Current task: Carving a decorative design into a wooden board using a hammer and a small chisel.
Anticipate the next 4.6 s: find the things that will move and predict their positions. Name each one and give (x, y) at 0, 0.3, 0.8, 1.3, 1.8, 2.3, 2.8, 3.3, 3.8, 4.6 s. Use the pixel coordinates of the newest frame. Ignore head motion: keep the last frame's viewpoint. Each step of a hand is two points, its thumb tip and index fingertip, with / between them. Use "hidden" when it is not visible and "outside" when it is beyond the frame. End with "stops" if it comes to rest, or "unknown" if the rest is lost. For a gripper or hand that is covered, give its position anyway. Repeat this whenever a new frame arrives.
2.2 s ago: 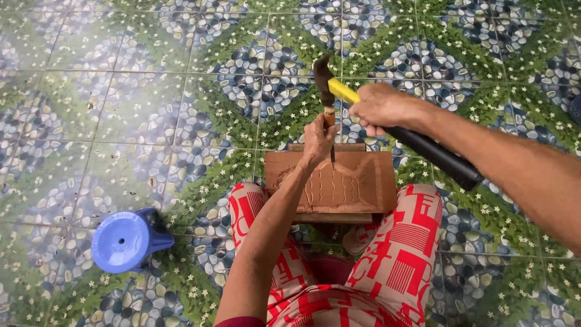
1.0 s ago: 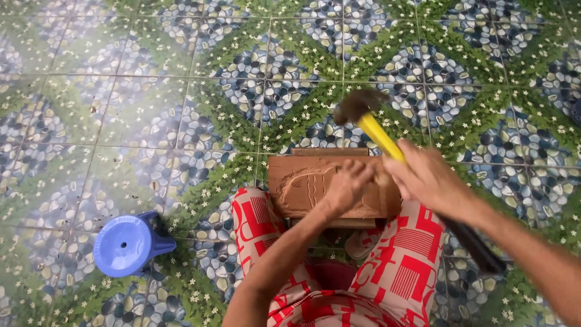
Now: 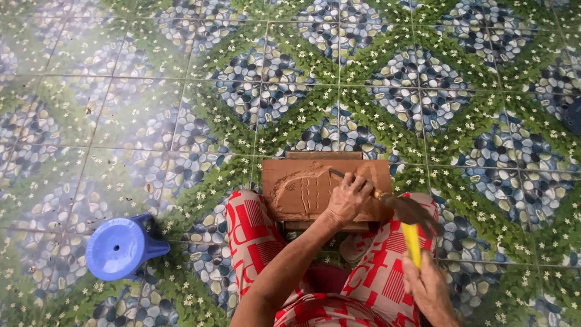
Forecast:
claw hammer with yellow and black handle: (416, 259) (420, 261) (417, 256) (422, 254) (419, 251) (425, 250) (431, 250) (412, 252) (415, 248) (401, 167)
small wooden-handled chisel: (358, 184) (358, 184) (356, 182) (358, 181) (356, 179) (355, 179) (357, 180) (356, 180) (352, 178) (346, 137)
left hand: (364, 194)/(370, 184) (363, 188)/(369, 180) (363, 187)/(368, 179) (362, 187)/(370, 177) (366, 190)/(372, 178) (363, 186)/(373, 175) (371, 191)/(378, 181) (370, 192)/(376, 183) (373, 196)/(374, 183) (360, 141)/(357, 130)
right hand: (408, 262)/(404, 262) (410, 259)/(404, 258) (408, 257)/(401, 254) (412, 249)/(405, 253) (410, 247)/(405, 255) (416, 243)/(412, 244) (423, 243)/(418, 243) (404, 245)/(398, 247) (406, 241)/(399, 244) (391, 158)/(385, 159)

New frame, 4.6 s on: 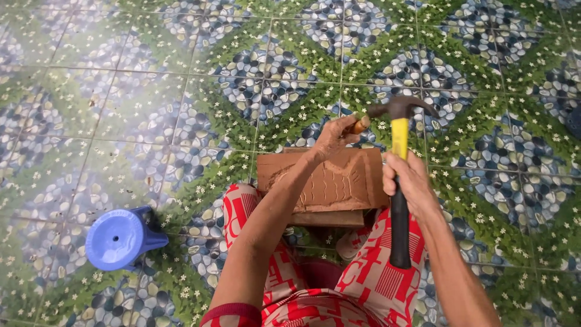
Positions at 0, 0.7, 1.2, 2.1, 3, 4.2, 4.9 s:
claw hammer with yellow and black handle: (399, 163) (393, 157) (404, 141) (396, 134) (373, 91) (410, 178) (403, 179)
right hand: (389, 155)/(384, 155) (382, 149)/(377, 149) (393, 132)/(391, 142) (383, 133)/(381, 137) (357, 90)/(355, 92) (398, 168)/(394, 168) (393, 170)/(389, 169)

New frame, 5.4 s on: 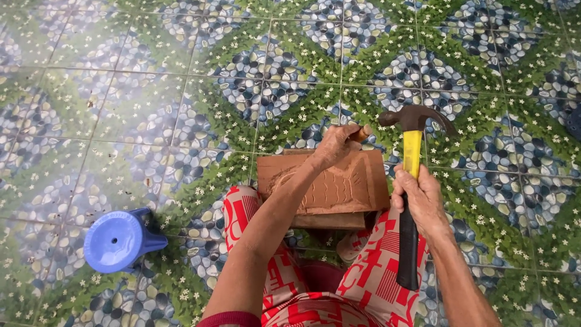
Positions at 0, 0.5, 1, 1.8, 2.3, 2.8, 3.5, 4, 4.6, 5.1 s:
claw hammer with yellow and black handle: (411, 179) (417, 173) (418, 176) (431, 165) (443, 158) (418, 170) (405, 158) (383, 157) stops
small wooden-handled chisel: (350, 139) (353, 139) (355, 138) (359, 138) (360, 139) (360, 138) (351, 142) (354, 155) stops
left hand: (363, 144)/(360, 130) (363, 145)/(364, 133) (364, 145)/(364, 134) (364, 143)/(365, 139) (369, 144)/(369, 134) (369, 144)/(369, 131) (360, 152)/(361, 140) (363, 160)/(362, 156) unknown
right hand: (399, 170)/(396, 170) (410, 162)/(405, 163) (405, 163)/(403, 165) (420, 155)/(415, 162) (432, 148)/(432, 149) (407, 158)/(407, 161) (379, 142)/(392, 146) (358, 144)/(371, 149) stops

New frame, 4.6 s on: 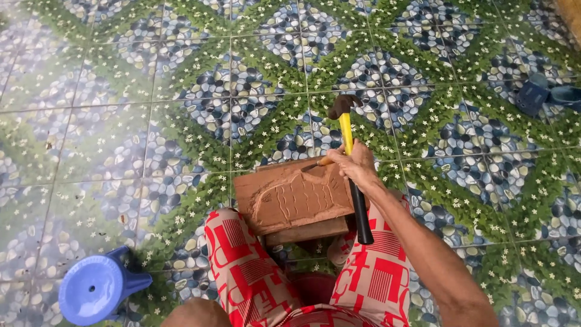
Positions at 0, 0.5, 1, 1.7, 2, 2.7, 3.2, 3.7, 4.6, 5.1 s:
claw hammer with yellow and black handle: (350, 159) (348, 160) (342, 161) (341, 161) (338, 159) (335, 162) (331, 160) (338, 159) (375, 168) (391, 151)
small wooden-handled chisel: (322, 162) (319, 161) (315, 162) (320, 162) (318, 160) (318, 163) (312, 165) (312, 157) (319, 143) (321, 144)
right hand: (328, 153)/(339, 155) (325, 150)/(338, 153) (323, 154)/(335, 156) (306, 156)/(322, 155) (313, 158)/(326, 155) (310, 158)/(323, 156) (306, 157)/(323, 154) (317, 147)/(330, 151) (362, 157)/(365, 176) (379, 138)/(380, 147)

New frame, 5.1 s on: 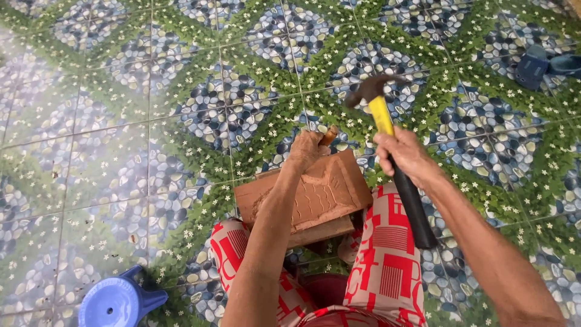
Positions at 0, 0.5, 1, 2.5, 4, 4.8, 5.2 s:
claw hammer with yellow and black handle: (390, 145) (384, 153) (394, 144) (393, 155) (390, 146) (380, 155) (386, 151)
right hand: (376, 134)/(379, 142) (374, 140)/(376, 153) (380, 135)/(383, 142) (382, 148)/(383, 151) (376, 139)/(378, 140) (370, 145)/(371, 158) (372, 146)/(377, 159)

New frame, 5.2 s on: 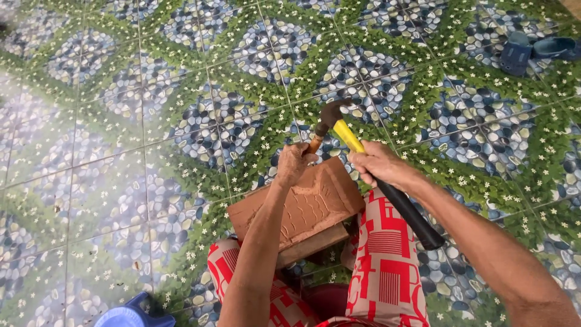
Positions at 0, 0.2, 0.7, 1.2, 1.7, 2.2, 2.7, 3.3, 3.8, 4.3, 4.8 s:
claw hammer with yellow and black handle: (366, 158) (368, 160) (373, 158) (373, 168) (378, 164) (377, 173) (371, 180) (360, 185) (363, 207) (351, 223) (348, 239)
small wooden-handled chisel: (308, 153) (307, 153) (310, 153) (312, 153) (316, 156) (317, 155) (299, 146) (227, 209) (233, 205) (261, 186) (299, 186)
carved reddish-brown wooden board: (295, 207) (295, 207) (295, 207) (295, 207) (295, 207) (295, 207) (295, 207) (299, 208) (305, 217) (301, 221) (301, 221)
left hand: (318, 157)/(309, 157) (319, 158)/(309, 157) (320, 158)/(313, 155) (320, 157)/(317, 151) (319, 158)/(319, 150) (323, 159)/(321, 152) (307, 150)/(304, 140) (252, 210)/(249, 195) (256, 212)/(252, 193) (272, 192)/(269, 184) (304, 199)/(306, 186)
right hand: (352, 154)/(358, 166) (351, 152)/(359, 170) (359, 149)/(363, 162) (362, 160)/(363, 168) (367, 158)/(367, 161) (365, 168)/(365, 172) (354, 168)/(357, 170) (348, 174)/(353, 174) (352, 197)/(356, 196) (333, 208)/(338, 228) (370, 234)/(340, 233)

